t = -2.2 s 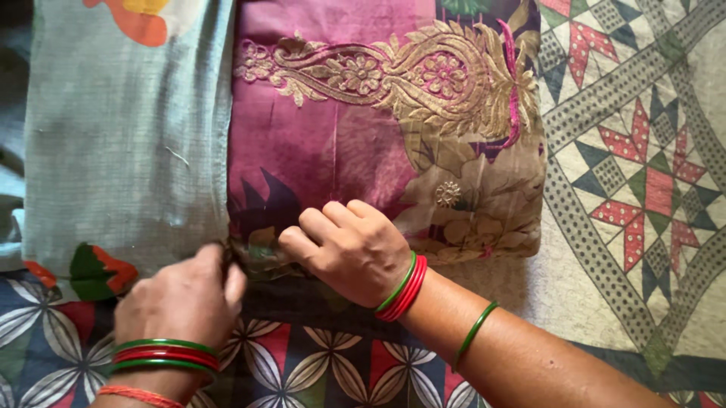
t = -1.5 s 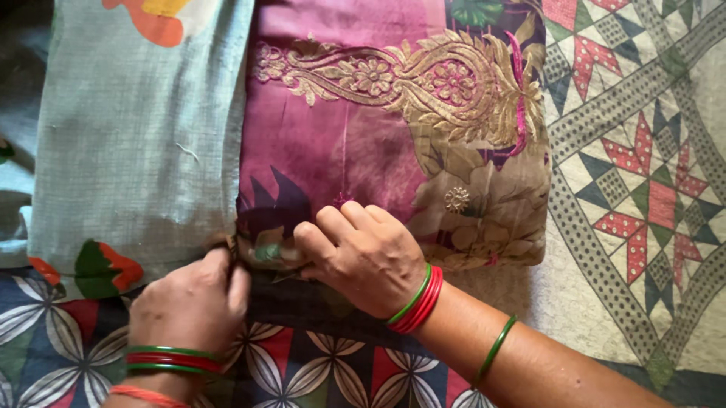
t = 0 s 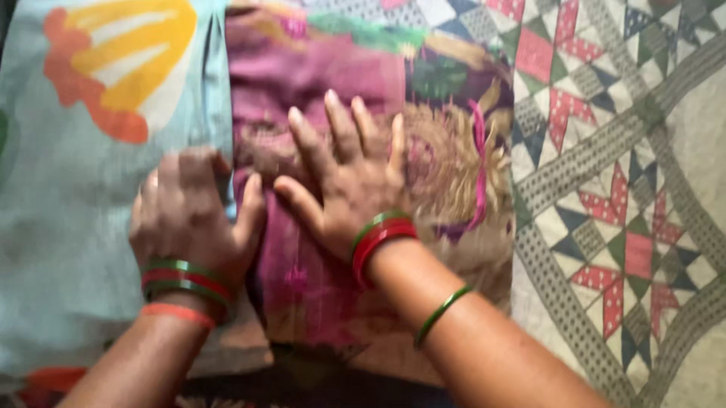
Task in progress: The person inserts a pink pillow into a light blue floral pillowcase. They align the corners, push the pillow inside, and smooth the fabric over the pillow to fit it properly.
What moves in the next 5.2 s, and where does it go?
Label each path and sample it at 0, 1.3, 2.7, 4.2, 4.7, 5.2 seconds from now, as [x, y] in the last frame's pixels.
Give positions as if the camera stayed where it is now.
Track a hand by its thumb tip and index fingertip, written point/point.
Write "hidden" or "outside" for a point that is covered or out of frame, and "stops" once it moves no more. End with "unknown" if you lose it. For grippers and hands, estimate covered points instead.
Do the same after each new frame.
pink embroidered pillow: [374, 193] [350, 172] [366, 190] [361, 193] [380, 201] [399, 210]
light blue floral pillowcase: [108, 193] [50, 168] [88, 196] [85, 142] [117, 178] [120, 243]
left hand: [258, 179]/[219, 170] [236, 176]/[203, 169] [264, 82]/[224, 64] [285, 48]/[264, 33] [266, 227]/[226, 210] [287, 251]/[254, 250]
right hand: [279, 187]/[295, 112] [280, 184]/[288, 118] [324, 65]/[353, 54] [303, 96]/[331, 56] [333, 133]/[350, 64] [317, 293]/[315, 231]

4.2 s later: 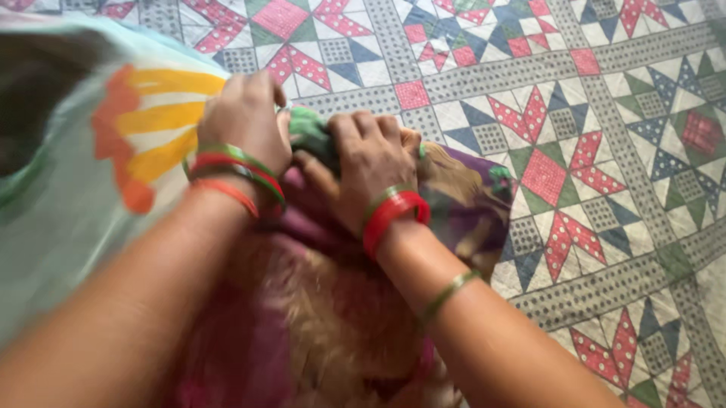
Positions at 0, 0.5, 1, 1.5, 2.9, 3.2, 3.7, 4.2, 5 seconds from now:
pink embroidered pillow: [346, 261] [366, 271] [379, 286] [363, 292] [365, 309] [366, 283] [367, 271] [359, 326] [361, 370]
light blue floral pillowcase: [91, 187] [100, 224] [90, 286] [77, 301] [95, 324] [106, 316] [109, 298] [97, 311] [148, 337]
left hand: [293, 115]/[275, 102] [240, 285]/[200, 264] [259, 312]/[222, 307] [199, 367]/[169, 381] [305, 251]/[272, 235] [296, 250]/[272, 239] [293, 249]/[269, 231] [253, 196]/[226, 166] [221, 119]/[177, 119]
right hand: [299, 160]/[332, 126] [325, 197]/[350, 135] [282, 364]/[287, 297] [262, 367]/[280, 324] [333, 241]/[354, 191] [335, 174]/[371, 119] [344, 154]/[389, 128] [340, 200]/[376, 164] [317, 280]/[351, 235]

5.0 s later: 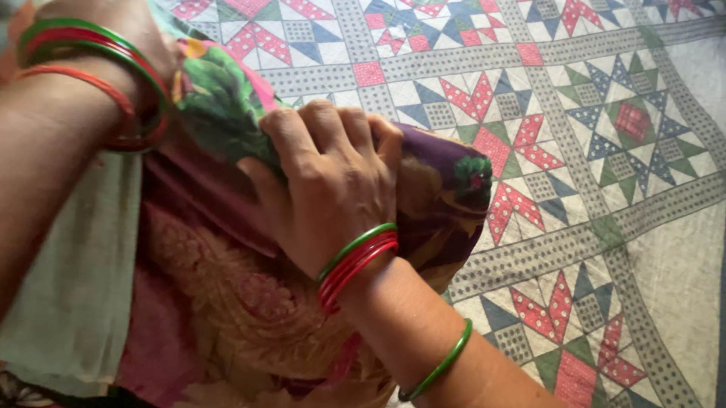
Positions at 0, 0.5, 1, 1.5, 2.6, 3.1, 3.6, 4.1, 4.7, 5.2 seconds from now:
pink embroidered pillow: [278, 255] [296, 287] [292, 313] [281, 323] [336, 271] [329, 269] [303, 299] [344, 256] [360, 230] [361, 220]
light blue floral pillowcase: [74, 261] [40, 194] [58, 243] [31, 215] [30, 224] [8, 242] outside [64, 237] [122, 199] [123, 172]
left hand: [171, 47]/[126, 42] [198, 81]/[173, 69] [177, 109]/[141, 42] [260, 94]/[244, 85] [130, 389]/[106, 380] [118, 402]/[92, 393] [97, 400]/[85, 392] [193, 399]/[176, 370] [275, 218]/[258, 163] [267, 203]/[246, 165]
right hand: [235, 155]/[271, 114] [198, 173]/[285, 113] [202, 182]/[217, 134] [230, 204]/[242, 166] outside/[212, 342] [197, 391]/[201, 385] [175, 369]/[178, 371] [216, 369]/[233, 346] [296, 204]/[314, 135] [293, 178]/[303, 121]

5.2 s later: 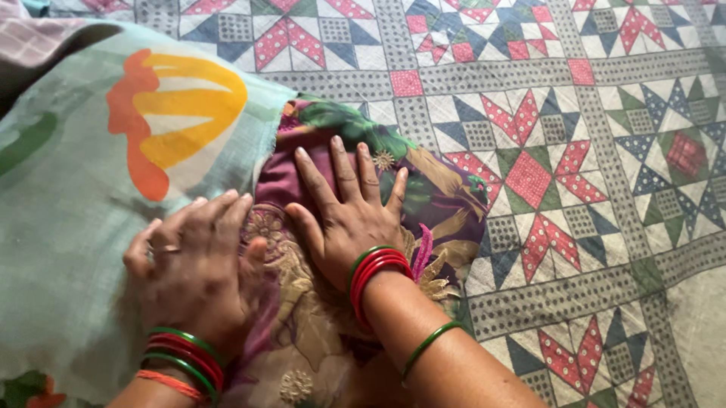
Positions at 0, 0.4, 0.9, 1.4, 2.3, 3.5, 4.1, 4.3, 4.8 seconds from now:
pink embroidered pillow: [357, 255] [335, 246] [336, 236] [358, 215] [359, 212] [346, 240] [350, 251] [353, 263] [366, 268]
light blue floral pillowcase: [108, 210] [54, 201] [105, 174] [173, 145] [212, 184] [181, 147] [158, 191] [159, 200] [156, 219]
left hand: [259, 238]/[239, 196] [254, 203]/[239, 198] [280, 112]/[263, 91] [305, 111]/[280, 107] [305, 77]/[279, 78] [274, 180]/[236, 170] [232, 254]/[201, 265] [236, 287]/[217, 296] [239, 351]/[211, 348]
right hand: [290, 208]/[303, 148] [291, 208]/[302, 148] [288, 202]/[303, 139] [335, 112]/[348, 115] [309, 145]/[340, 115] [298, 144]/[321, 107] [251, 332]/[285, 244] [264, 325]/[289, 249] [270, 324]/[295, 248]

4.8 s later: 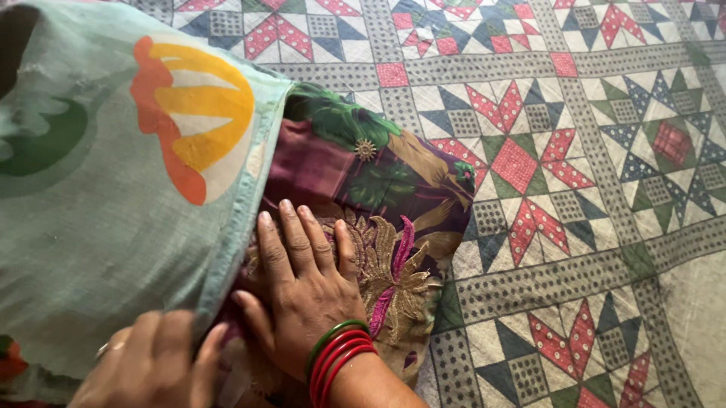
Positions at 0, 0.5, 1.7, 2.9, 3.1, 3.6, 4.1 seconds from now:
pink embroidered pillow: [346, 238] [347, 242] [360, 235] [329, 224] [329, 227] outside [351, 174]
light blue floral pillowcase: [125, 187] [119, 199] [154, 166] [125, 165] [125, 174] outside [150, 138]
left hand: [211, 332]/[180, 328] [201, 382]/[180, 387] [244, 122]/[224, 79] [165, 172]/[189, 95] [170, 155]/[190, 91] outside [215, 237]/[240, 210]
right hand: [242, 296]/[270, 214] [250, 290]/[277, 210] [327, 164]/[379, 117] [336, 214]/[344, 146] [334, 201]/[343, 146] [373, 26]/outside [368, 236]/[334, 208]

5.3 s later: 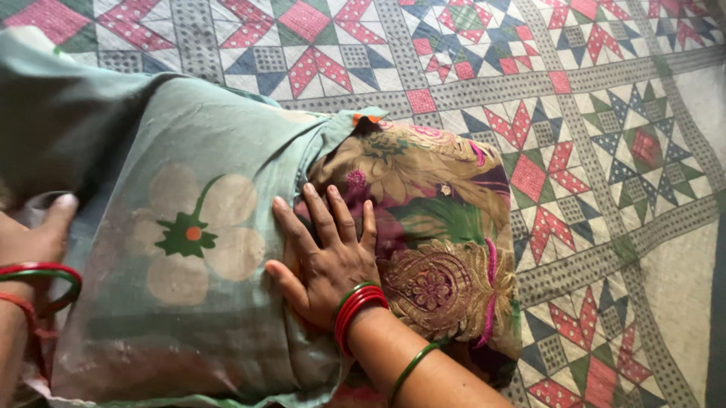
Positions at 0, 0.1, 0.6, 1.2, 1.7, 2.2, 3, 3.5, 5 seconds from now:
pink embroidered pillow: [414, 255] [407, 250] [407, 242] [421, 288] [449, 279] [460, 240] [460, 240] [460, 240] [380, 259]
light blue floral pillowcase: [187, 238] [187, 236] [172, 227] [164, 249] [211, 259] [223, 238] [259, 221] [224, 245] [176, 247]
left hand: [75, 198]/[34, 197] [79, 199]/[48, 203] [180, 197]/[173, 193] [282, 251]/[258, 236] [349, 280]/[347, 263] [302, 196]/[271, 155] [300, 209]/[282, 169] [295, 219]/[284, 177] [62, 204]/[73, 188]
right hand: [270, 268]/[280, 201] [268, 268]/[278, 201] [275, 251]/[289, 191] [319, 239]/[312, 198] [374, 194]/[360, 177] [307, 192]/[314, 213] [415, 184]/[403, 172] [353, 329]/[329, 299] [259, 209]/[270, 166]

